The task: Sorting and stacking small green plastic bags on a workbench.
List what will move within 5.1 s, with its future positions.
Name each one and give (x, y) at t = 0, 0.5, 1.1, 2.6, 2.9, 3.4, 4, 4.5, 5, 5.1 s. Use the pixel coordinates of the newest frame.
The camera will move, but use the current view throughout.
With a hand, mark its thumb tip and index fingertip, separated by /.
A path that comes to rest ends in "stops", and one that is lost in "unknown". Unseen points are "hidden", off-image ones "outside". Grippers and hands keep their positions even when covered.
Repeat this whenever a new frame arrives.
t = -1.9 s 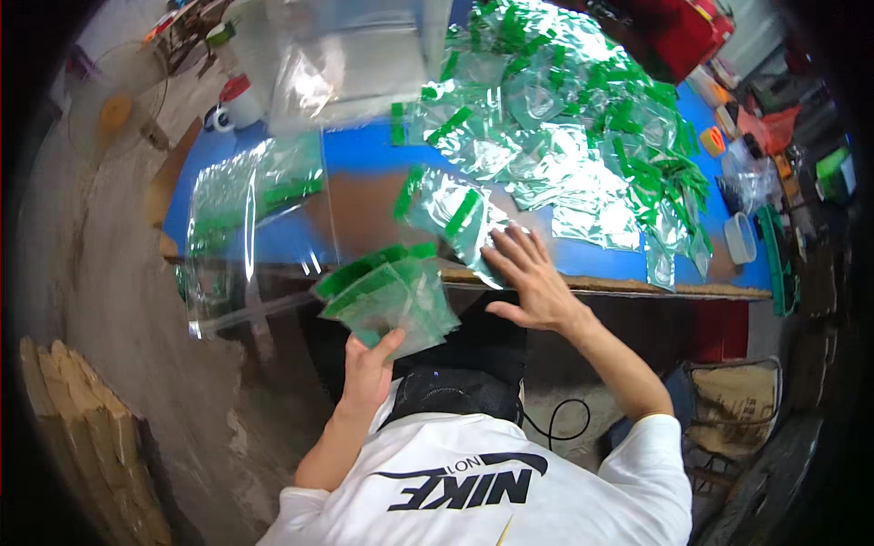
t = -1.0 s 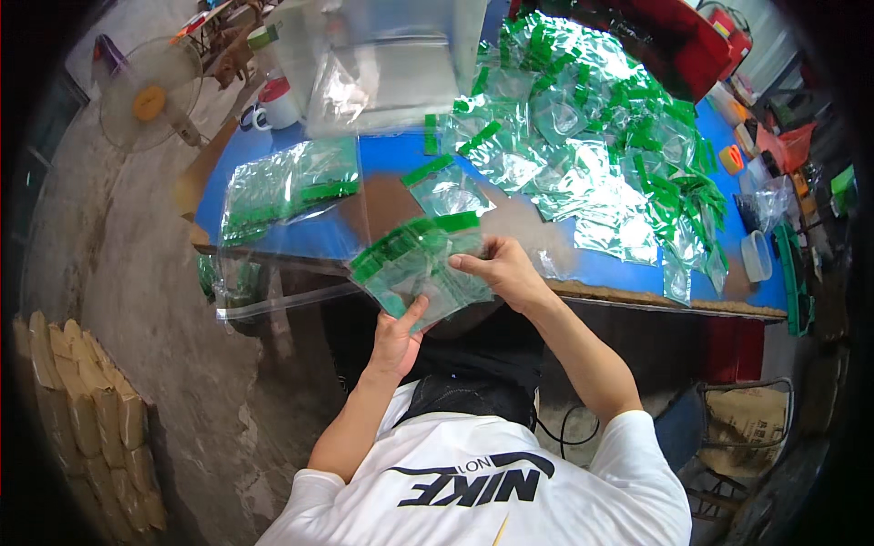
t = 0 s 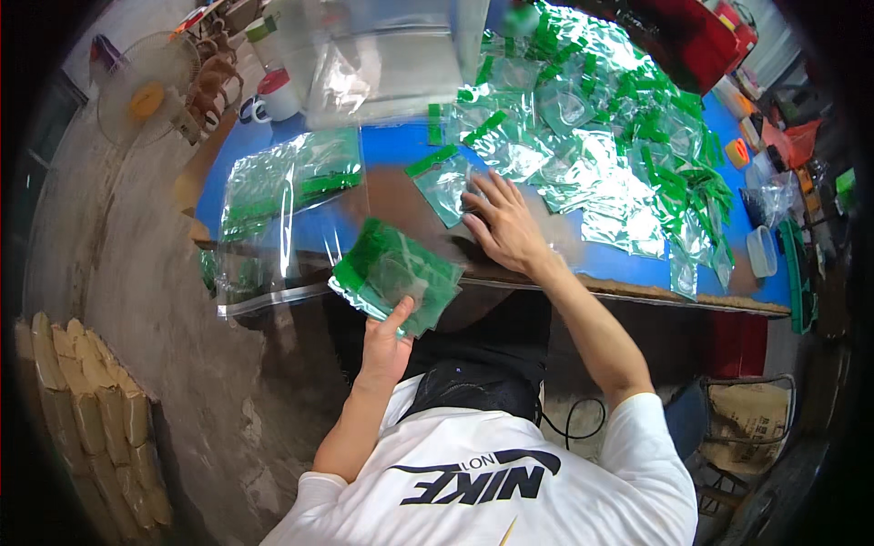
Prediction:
stack of small green-topped bags: (396, 277) (405, 275) (404, 279) (405, 277) (389, 284) (423, 279) (415, 278) (414, 278) (392, 291) (390, 283)
small green-topped clear bag: (448, 124) (448, 124) (440, 170) hidden hidden hidden hidden hidden hidden hidden
left hand: (409, 300)/(404, 280) (408, 297)/(410, 278) (408, 306)/(408, 284) (408, 310)/(406, 281) (385, 314)/(385, 285) (424, 310)/(425, 289) (419, 312)/(420, 287) (410, 312)/(413, 286) (393, 324)/(393, 295) (391, 316)/(390, 287)
right hand: (465, 227)/(465, 205) (472, 238)/(467, 212) (471, 190)/(478, 158) (466, 250)/(454, 219) (465, 257)/(478, 240) (493, 212)/(496, 177) (480, 263)/(470, 236) (475, 243)/(468, 226) (466, 224)/(476, 189) (467, 239)/(470, 204)

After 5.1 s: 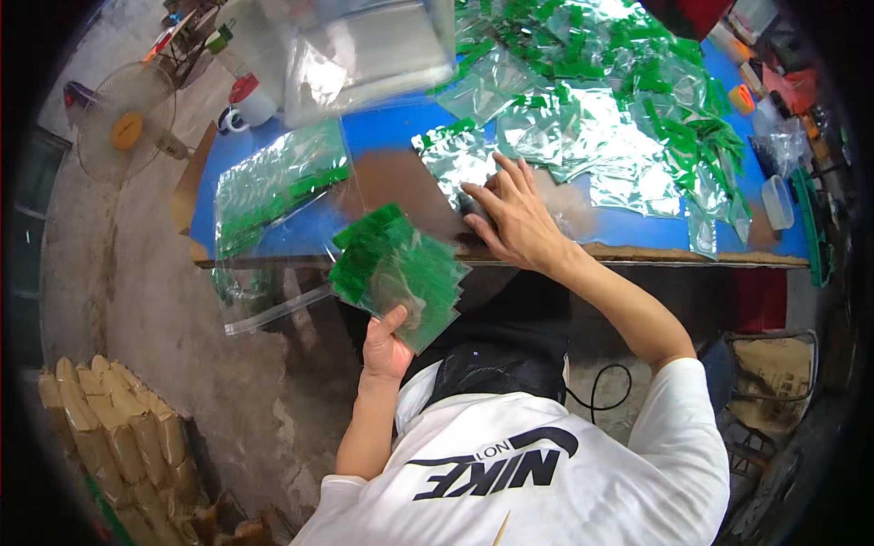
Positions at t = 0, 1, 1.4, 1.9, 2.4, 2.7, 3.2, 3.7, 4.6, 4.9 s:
stack of small green-topped bags: (397, 276) (422, 262) (427, 266) (426, 281) (416, 272) (436, 268) (442, 259) (446, 265) (454, 268) (450, 261)
left hand: (403, 310)/(398, 280) (425, 306)/(431, 273) (423, 307)/(429, 274) (419, 317)/(431, 284) (422, 305)/(420, 275) (437, 304)/(436, 274) (431, 300)/(438, 269) (430, 307)/(447, 274) (437, 313)/(452, 280) (437, 312)/(450, 279)
right hand: (472, 220)/(470, 183) (487, 259)/(482, 225) (501, 235)/(510, 195) (516, 238)/(514, 195) (501, 228)/(500, 187) (504, 252)/(490, 217) (533, 231)/(537, 191) (556, 200)/(573, 160) (544, 220)/(553, 176) (561, 204)/(559, 175)

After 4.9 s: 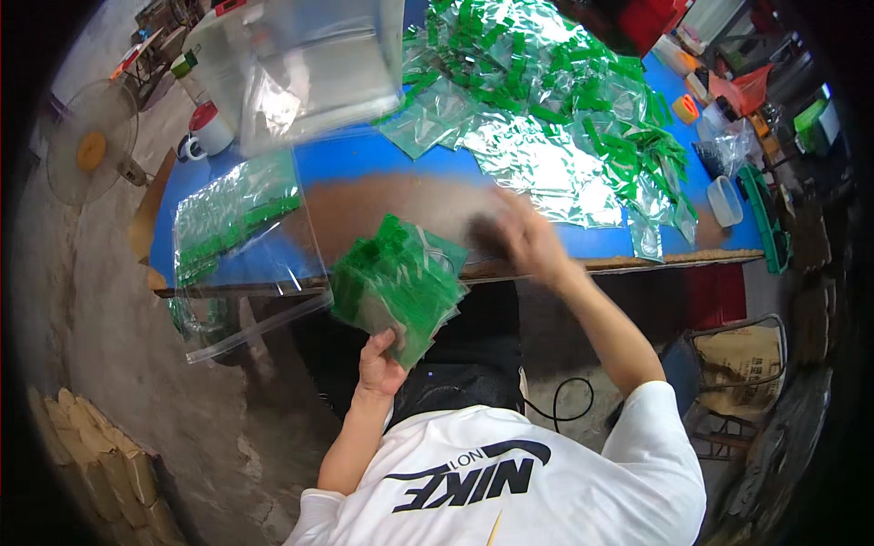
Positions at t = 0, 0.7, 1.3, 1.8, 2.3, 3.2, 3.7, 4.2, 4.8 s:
stack of small green-topped bags: (399, 284) (375, 303) (374, 280) (389, 207) (378, 215) (390, 194) (390, 195) (377, 222) (416, 320)
left hand: (389, 333)/(400, 302) (368, 348)/(380, 315) (405, 320)/(379, 279) (400, 253)/(358, 179) (395, 242)/(333, 161) (335, 200)/(357, 161) (404, 238)/(371, 184) (401, 274)/(385, 224) (371, 345)/(364, 257)
right hand: (503, 222)/(500, 195) (419, 219)/(410, 187) (420, 308)/(419, 205) (403, 249)/(411, 178) (395, 249)/(398, 175) (393, 230)/(403, 167) (403, 244)/(408, 176) (413, 261)/(420, 225) (449, 331)/(437, 267)

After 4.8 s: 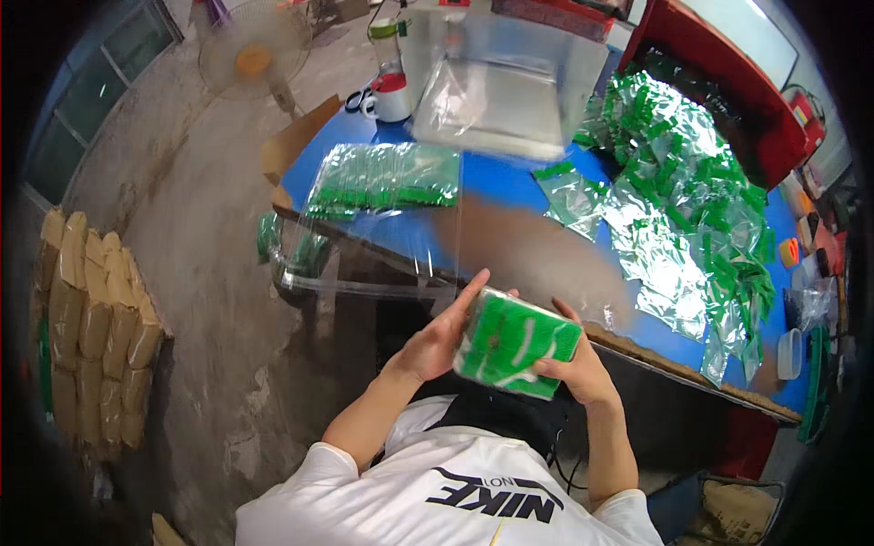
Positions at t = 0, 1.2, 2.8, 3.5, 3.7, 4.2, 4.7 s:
stack of small green-topped bags: (516, 344) (556, 250) (454, 178) (472, 178) (492, 172) (477, 173) hidden
large clear zip bag of green packets: (382, 202) (389, 200) (433, 218) (454, 219) (480, 224) (462, 221) (378, 190)
small green-topped clear bag: (567, 195) (567, 195) (567, 195) (567, 195) (567, 195) (567, 195) (513, 200)
left hand: (479, 345)/(497, 272) (372, 246)/(374, 232) (375, 159)/(381, 153) (413, 198)/(425, 166) (454, 216)/(463, 170) (451, 241)/(476, 202) (405, 261)/(412, 258)
right hand: (537, 366)/(548, 310) (556, 278)/(606, 231) (461, 178)/(485, 176) (470, 251)/(491, 217) (543, 294)/(553, 265) (600, 251)/(631, 227) (508, 247)/(526, 210)

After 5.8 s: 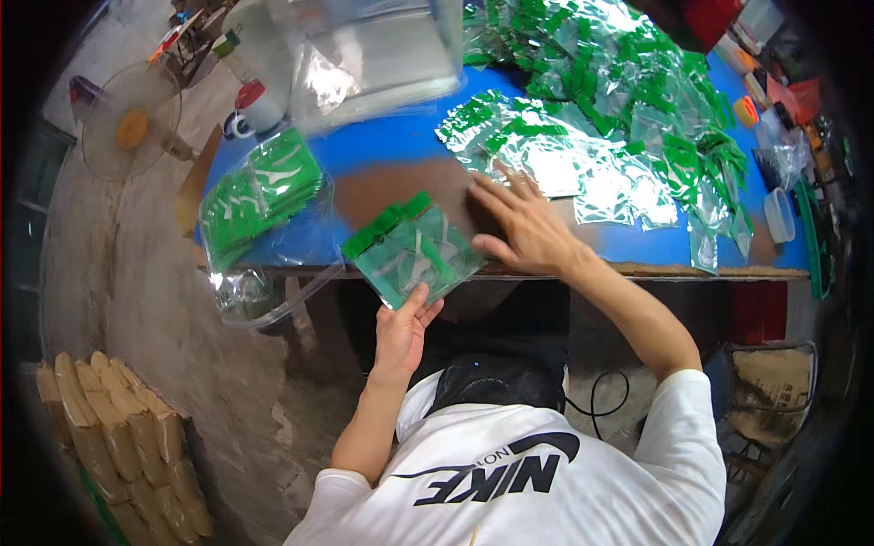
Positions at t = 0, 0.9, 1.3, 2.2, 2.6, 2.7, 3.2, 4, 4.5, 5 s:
stack of small green-topped bags: (411, 251) (445, 260) (435, 267) (423, 275) (420, 272) (421, 273) (438, 265) (455, 264) (451, 275) (425, 279)
left hand: (422, 289)/(422, 276) (453, 295)/(454, 275) (442, 301)/(445, 279) (430, 305)/(431, 279) (431, 309)/(431, 282) (432, 306)/(432, 280) (439, 305)/(442, 278) (442, 307)/(449, 283) (441, 310)/(446, 283) (427, 320)/(422, 284)
right hand: (479, 249)/(476, 200) (530, 212)/(535, 173) (514, 242)/(514, 200) (523, 234)/(528, 191) (487, 286)/(470, 243) (490, 280)/(472, 240) (533, 205)/(544, 175) (536, 179)/(547, 147) (620, 192)/(633, 170) (498, 225)/(514, 191)

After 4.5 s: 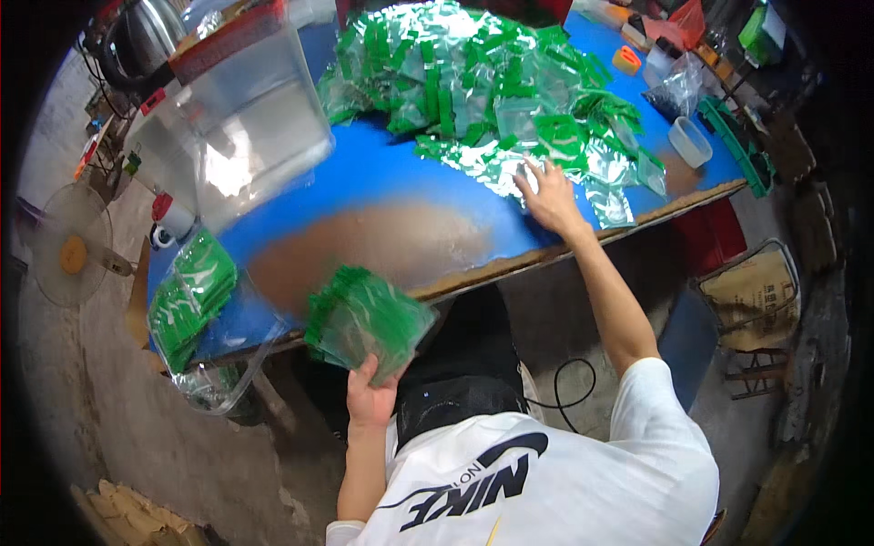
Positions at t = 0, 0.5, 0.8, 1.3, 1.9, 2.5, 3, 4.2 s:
stack of small green-topped bags: (369, 324) (345, 335) (354, 323) (332, 342) (337, 361) (346, 344) (344, 328) (354, 321)
small green-topped clear bag: hidden (448, 168) (448, 168) (448, 168) (386, 279) hidden hidden hidden
left hand: (369, 358)/(368, 332) (359, 371)/(347, 340) (359, 361)/(353, 334) (339, 387)/(331, 354) (346, 396)/(351, 345) (336, 387)/(342, 356) (339, 374)/(343, 347) (359, 369)/(364, 328)
right hand: (503, 188)/(511, 162) (392, 264)/(397, 228) (417, 281)/(414, 252) (349, 271)/(345, 249) (414, 307)/(402, 279) (460, 128)/(487, 88) (366, 183)/(394, 149) (420, 313)/(405, 290)

